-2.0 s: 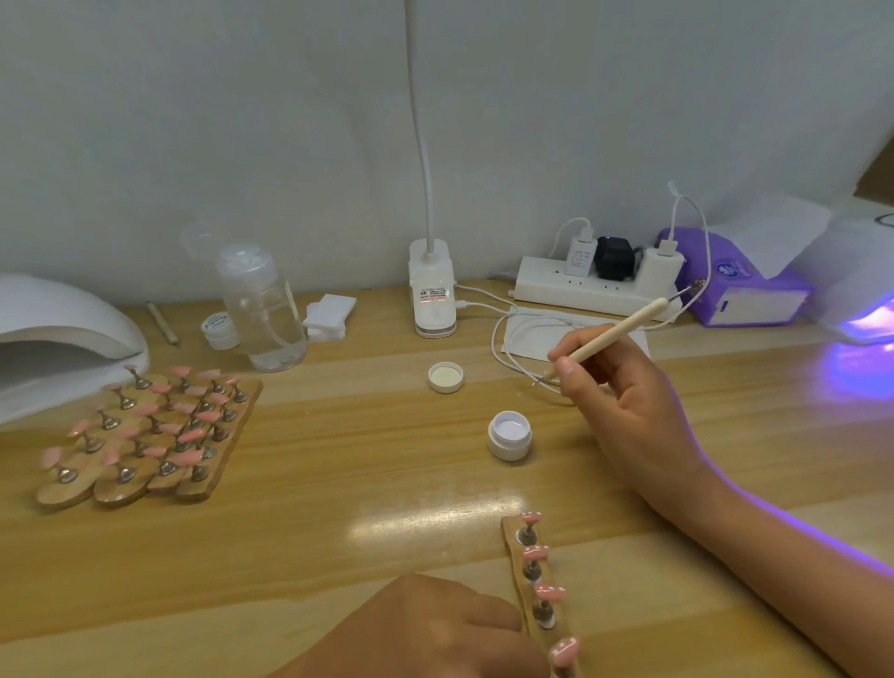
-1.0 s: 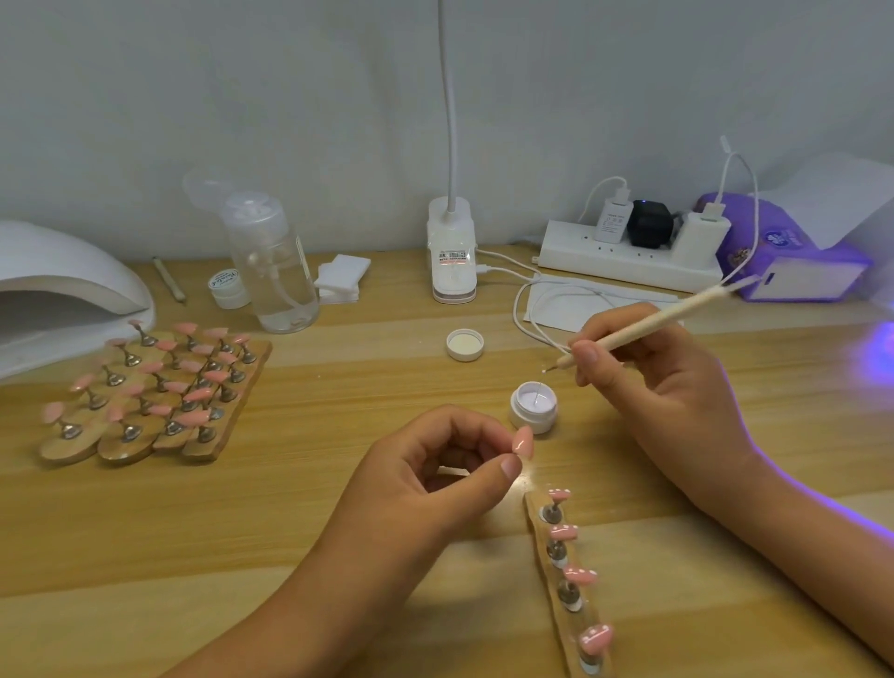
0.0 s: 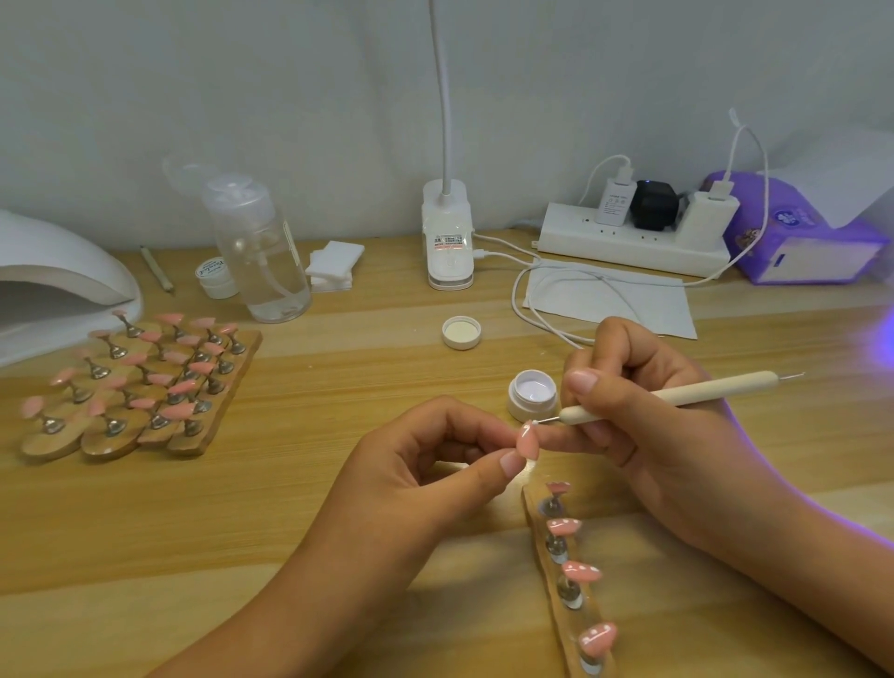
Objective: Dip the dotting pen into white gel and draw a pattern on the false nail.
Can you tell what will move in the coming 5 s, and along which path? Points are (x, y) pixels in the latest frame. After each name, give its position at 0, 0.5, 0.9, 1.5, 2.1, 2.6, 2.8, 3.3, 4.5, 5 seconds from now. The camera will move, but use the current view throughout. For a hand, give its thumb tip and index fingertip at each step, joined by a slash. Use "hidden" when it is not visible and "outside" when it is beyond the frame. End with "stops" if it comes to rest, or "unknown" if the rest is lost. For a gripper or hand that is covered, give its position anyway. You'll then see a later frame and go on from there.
cream wooden dotting pen: (669, 397) (670, 397) (665, 398) (665, 398) (682, 378) (599, 323) (584, 337) (687, 324) (659, 399) (659, 400)
right hand: (568, 383)/(603, 403) (569, 384)/(608, 404) (558, 399)/(602, 404) (567, 398)/(603, 406) (615, 337)/(598, 361) (546, 348)/(539, 362) (541, 359)/(530, 373) (580, 335)/(612, 330) (560, 395)/(602, 409) (562, 396)/(603, 410)

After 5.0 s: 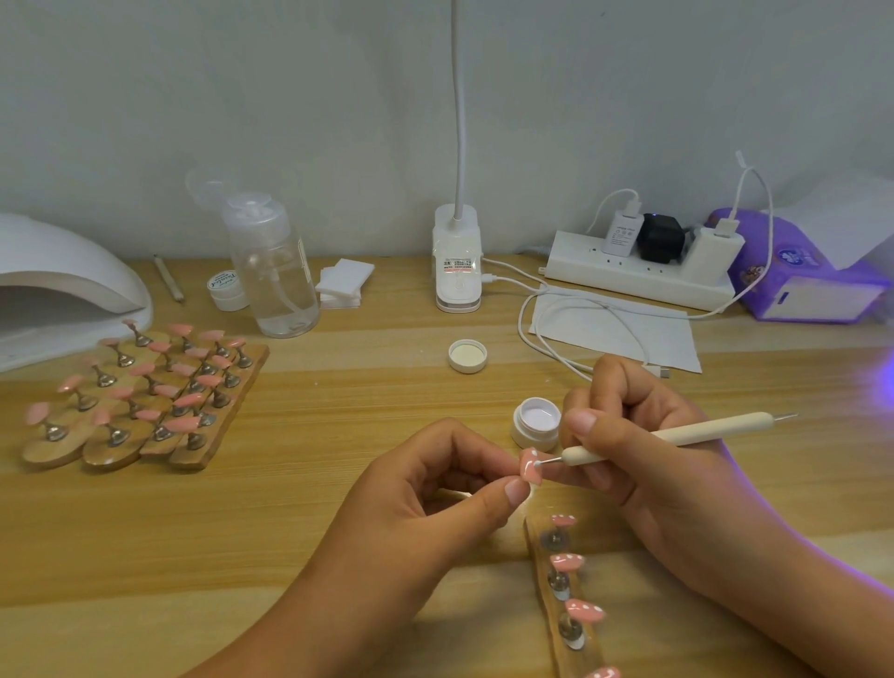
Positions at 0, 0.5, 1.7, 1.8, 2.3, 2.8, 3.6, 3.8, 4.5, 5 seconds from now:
cream wooden dotting pen: (668, 438) (670, 434) (690, 390) (643, 346) (586, 356) (710, 412) (663, 441) stops
right hand: (570, 428)/(611, 444) (569, 426)/(610, 445) (595, 356)/(613, 365) (589, 361)/(577, 339) (551, 388)/(538, 384) (608, 388)/(640, 397) (578, 430)/(617, 450) stops

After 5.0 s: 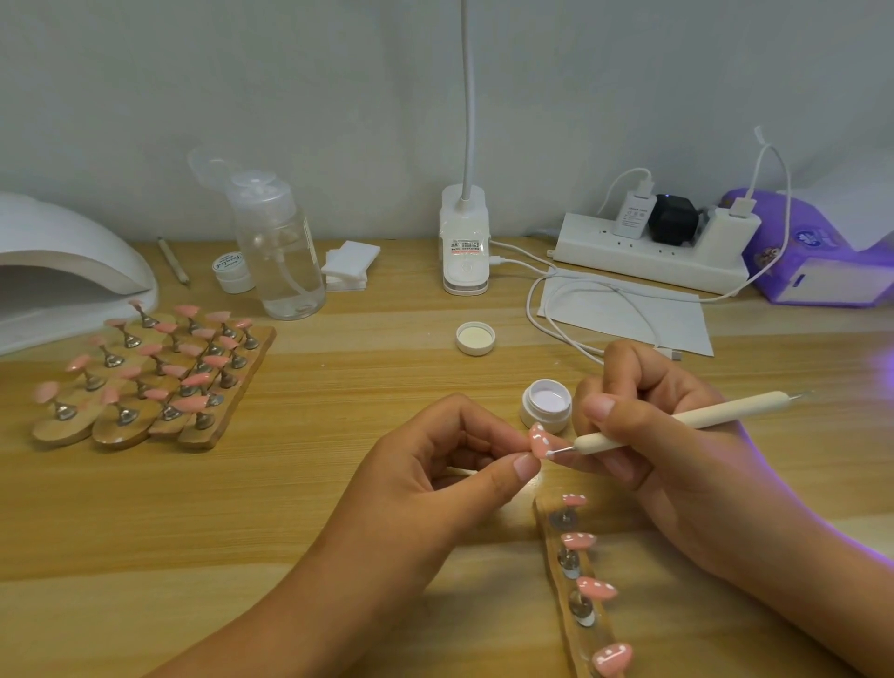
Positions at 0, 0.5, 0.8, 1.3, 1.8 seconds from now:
cream wooden dotting pen: (682, 422) (729, 396) (640, 436) (640, 444) (640, 444)
pink false nail on metal stand: (539, 442) (539, 439) (526, 434) outside outside
left hand: (540, 478)/(533, 463) (545, 474)/(543, 454) (548, 465)/(540, 455) outside (435, 461)/(418, 492)
right hand: (588, 412)/(629, 430) (640, 335)/(637, 367) (611, 401)/(574, 382) (671, 388)/(640, 367) outside

